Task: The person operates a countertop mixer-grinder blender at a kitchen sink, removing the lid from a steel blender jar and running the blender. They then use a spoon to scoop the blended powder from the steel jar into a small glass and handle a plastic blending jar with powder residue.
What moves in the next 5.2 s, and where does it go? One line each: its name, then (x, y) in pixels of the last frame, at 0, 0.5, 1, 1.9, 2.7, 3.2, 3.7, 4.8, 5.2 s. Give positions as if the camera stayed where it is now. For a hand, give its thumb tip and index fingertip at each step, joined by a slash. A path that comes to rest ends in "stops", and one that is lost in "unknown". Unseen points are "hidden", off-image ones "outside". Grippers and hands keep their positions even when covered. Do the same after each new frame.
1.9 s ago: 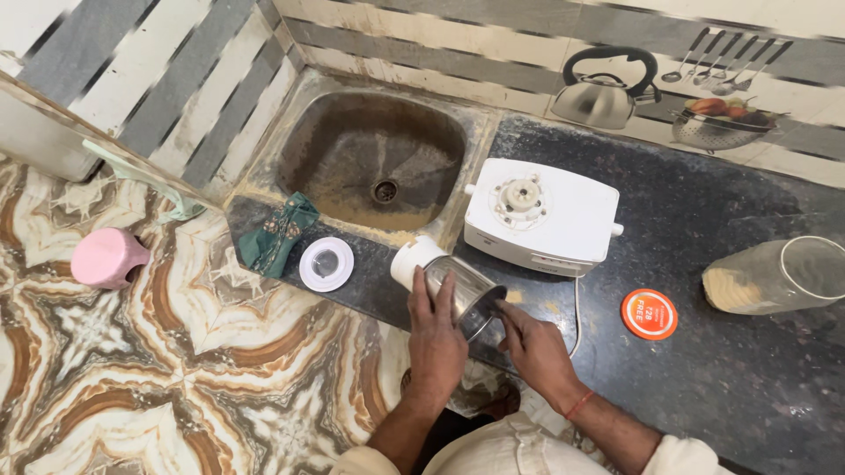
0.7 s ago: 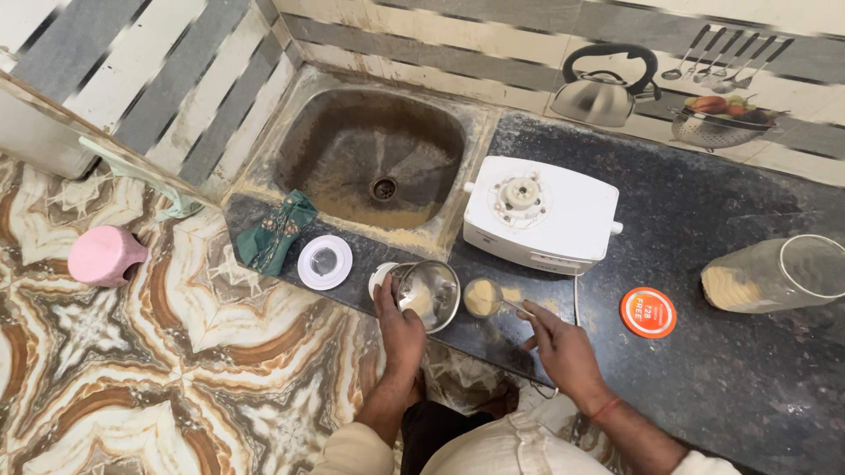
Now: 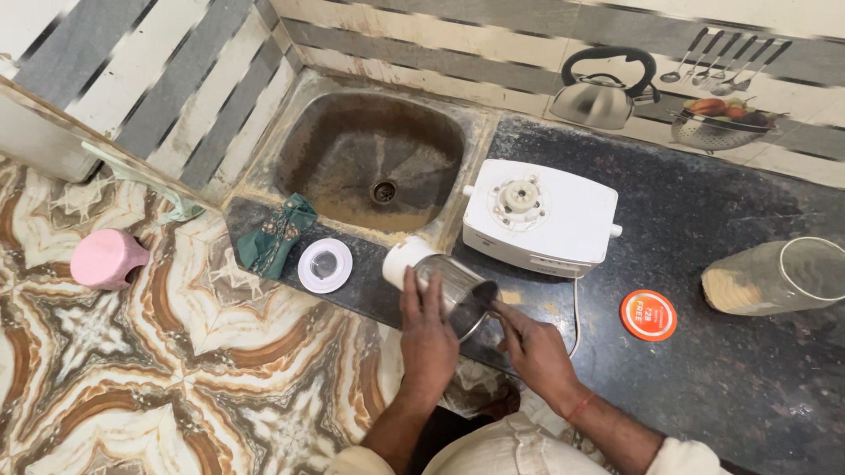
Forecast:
steel blender jar with white base: (442, 285) (445, 288) (429, 296) (417, 299) (403, 294) (424, 316) (431, 326) (475, 299) (473, 293)
metal spoon: (486, 310) (480, 317) (497, 300) (508, 308) (493, 301) (469, 308) (479, 314) (522, 347) (525, 341)
left hand: (443, 320)/(435, 267) (440, 312)/(429, 268) (411, 315)/(394, 274) (405, 326)/(377, 285) (401, 325)/(377, 287) (400, 332)/(387, 276) (370, 287)/(399, 296) (450, 322)/(437, 253) (450, 333)/(447, 269)
right hand: (502, 322)/(495, 301) (497, 322)/(485, 313) (533, 317)/(518, 305) (542, 323)/(529, 315) (488, 326)/(487, 337) (456, 318)/(458, 328) (466, 328)/(456, 337) (483, 352)/(480, 351) (491, 350)/(485, 348)

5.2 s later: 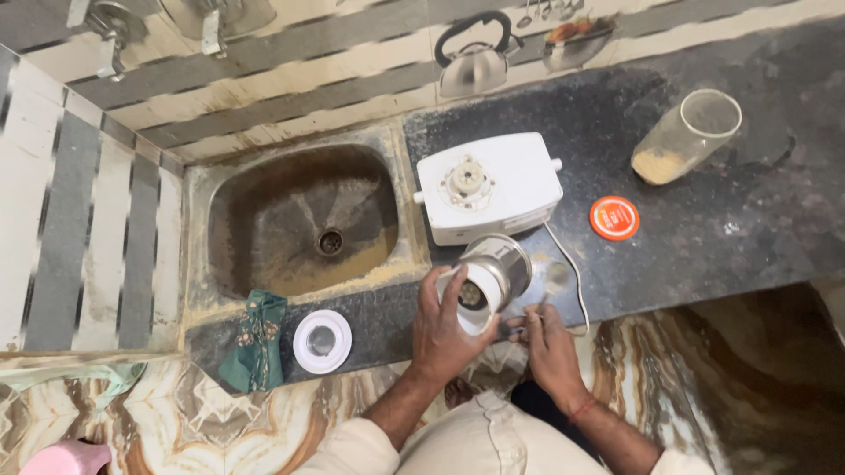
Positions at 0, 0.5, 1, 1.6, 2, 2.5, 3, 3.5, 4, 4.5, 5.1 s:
steel blender jar with white base: (487, 277) (486, 278) (437, 307) (402, 298) (395, 288) stops
metal spoon: (551, 290) (560, 280) (489, 270) (412, 262) (479, 275) (669, 234) (752, 101) (659, 138) (526, 189) (440, 288) (398, 332)
clear plastic container with powder: (685, 139) (685, 139) (685, 139) (685, 139) (685, 139) (685, 139) (680, 130) (690, 133) (465, 275) (375, 315) (378, 329)
left hand: (494, 321)/(464, 266) (473, 308)/(427, 263) (383, 306)/(422, 294) (370, 334)/(387, 330) (399, 354)/(408, 354) (444, 358)/(450, 360) (470, 343)/(472, 348) (475, 332)/(476, 327) (389, 312)/(427, 284) (309, 345)/(333, 318) (314, 344)/(322, 314)
right hand: (529, 315)/(521, 317) (541, 307)/(530, 307) (497, 294)/(480, 290) (428, 287)/(427, 270) (488, 299)/(481, 295) (654, 247)/(646, 262) (723, 105)/(735, 125) (733, 133)/(734, 141) (528, 228)/(532, 238) (471, 295)/(455, 281) (425, 336)/(421, 325)

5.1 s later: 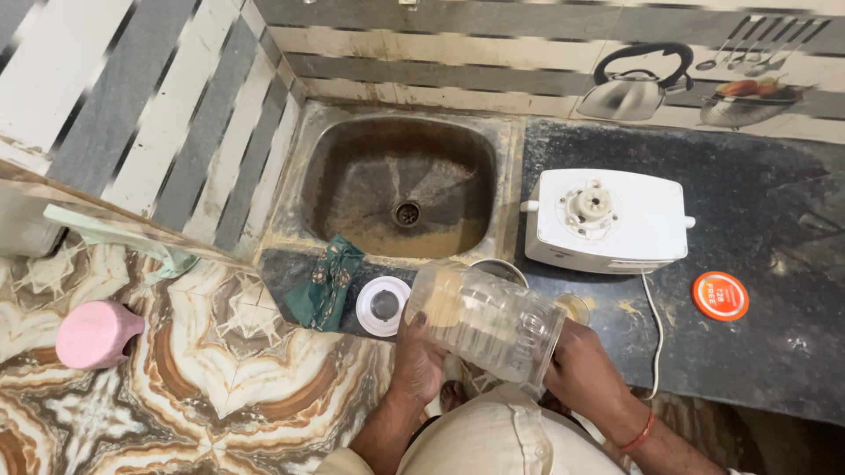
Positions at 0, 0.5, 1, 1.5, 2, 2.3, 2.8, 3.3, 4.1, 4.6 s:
metal spoon: (508, 335) (505, 344) (506, 326) (532, 311) (530, 307) (508, 331) (505, 354) (524, 326) (514, 323) (505, 352)
clear plastic container with powder: (483, 323) (499, 340) (470, 324) (422, 303) (419, 304) (468, 330) (489, 346) (445, 315) (434, 311) (495, 346)
left hand: (426, 314)/(428, 287) (445, 328)/(442, 299) (410, 313)/(433, 302) (370, 313)/(394, 305) (365, 315)/(391, 306) (412, 314)/(428, 307) (433, 326)/(432, 308) (386, 312)/(411, 304) (374, 314)/(397, 307) (439, 332)/(439, 305)
right hand: (536, 350)/(534, 337) (511, 362)/(508, 330) (537, 336)/(520, 334) (569, 331)/(553, 321) (559, 334)/(551, 312) (537, 354)/(528, 343) (515, 365)/(506, 358) (564, 343)/(546, 326) (551, 348)/(537, 330) (511, 378)/(507, 346)

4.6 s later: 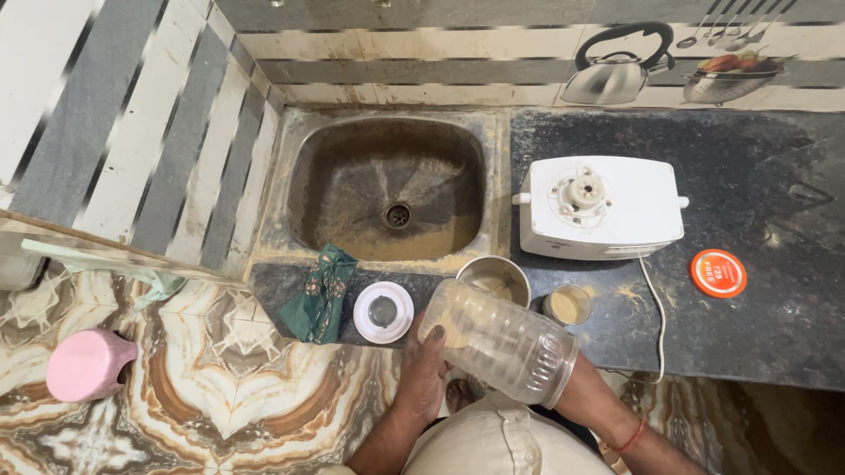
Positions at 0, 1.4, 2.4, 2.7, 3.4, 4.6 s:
metal spoon: (508, 347) (531, 299) (729, 291) stops
clear plastic container with powder: (498, 342) (391, 322) (681, 348) (810, 306) outside (825, 214)
left hand: (440, 332)/(438, 304) (374, 335)/(421, 320) (585, 347)/(606, 343) (640, 294)/(688, 317) (571, 385)/(571, 387) (382, 321)/(396, 328)
right hand: (517, 372)/(509, 341) (567, 333)/(555, 306) (747, 304)/(773, 294) (759, 378)/(777, 275) (832, 240)/outside (605, 339)/(604, 291)

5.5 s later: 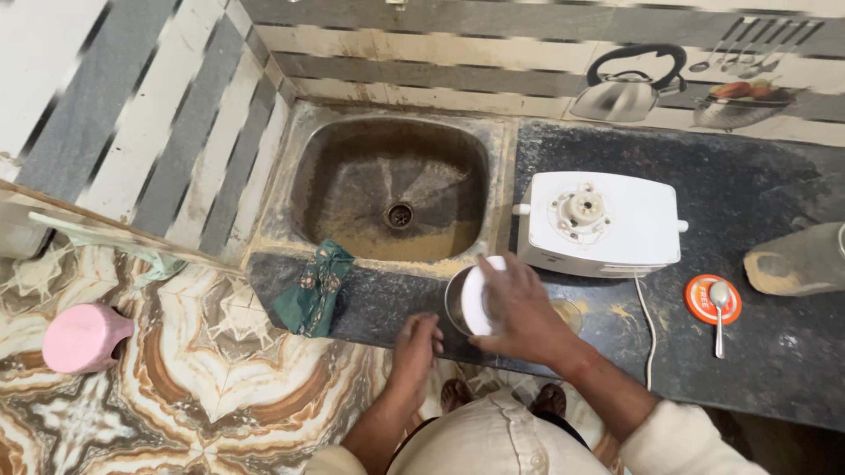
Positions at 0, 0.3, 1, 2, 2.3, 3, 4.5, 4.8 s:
steel blender jar with white base: (465, 301) (471, 302) (484, 302) (485, 301) (484, 300) (601, 196) (610, 199) (611, 202)
round white blender lid: (486, 297) (470, 298) (491, 285) (491, 283) (484, 289) (627, 154) stops
left hand: (432, 317)/(439, 319) (445, 293)/(443, 285) (453, 276)/(457, 271) (456, 275)/(462, 270) (448, 275)/(455, 270) (507, 245)/(508, 233) (596, 161)/(593, 141) (588, 159)/(587, 145)
right hand: (476, 346)/(483, 257) (467, 344)/(457, 269) (470, 332)/(456, 270) (472, 334)/(459, 272) (468, 336)/(459, 266) (589, 200)/(620, 112) (601, 204)/(609, 125) (595, 200)/(625, 127)

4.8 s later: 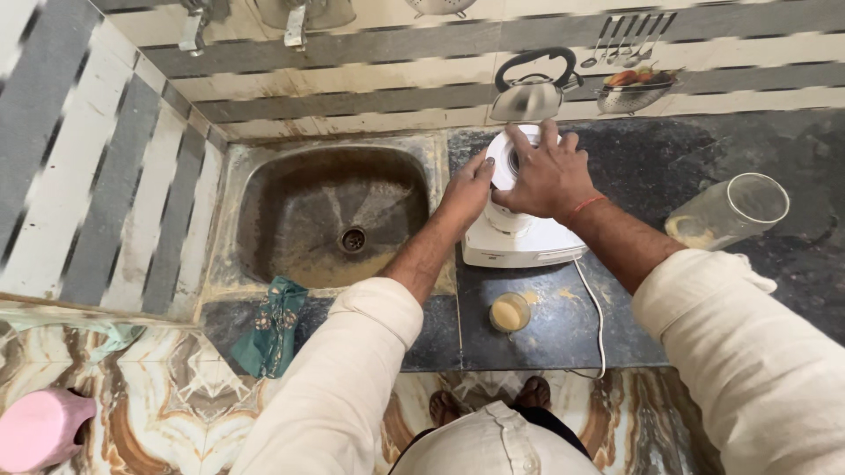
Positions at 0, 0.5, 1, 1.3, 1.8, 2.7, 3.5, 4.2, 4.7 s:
steel blender jar with white base: (511, 201) (547, 195) (587, 189) stops
round white blender lid: (518, 160) (540, 160) (546, 159) (546, 156) (546, 157) (534, 156) stops
left hand: (491, 163)/(491, 149) (566, 153)/(535, 125) (559, 145)/(541, 125) (552, 140)/(538, 126) (547, 137)/(534, 126) (521, 134)/(498, 125) (503, 132)/(493, 135) stops
right hand: (500, 201)/(513, 128) (571, 281)/(580, 259) (562, 305)/(559, 283) (566, 305)/(568, 290) (576, 307)/(579, 291) (589, 190)/(588, 192) (552, 120)/(541, 119) stops

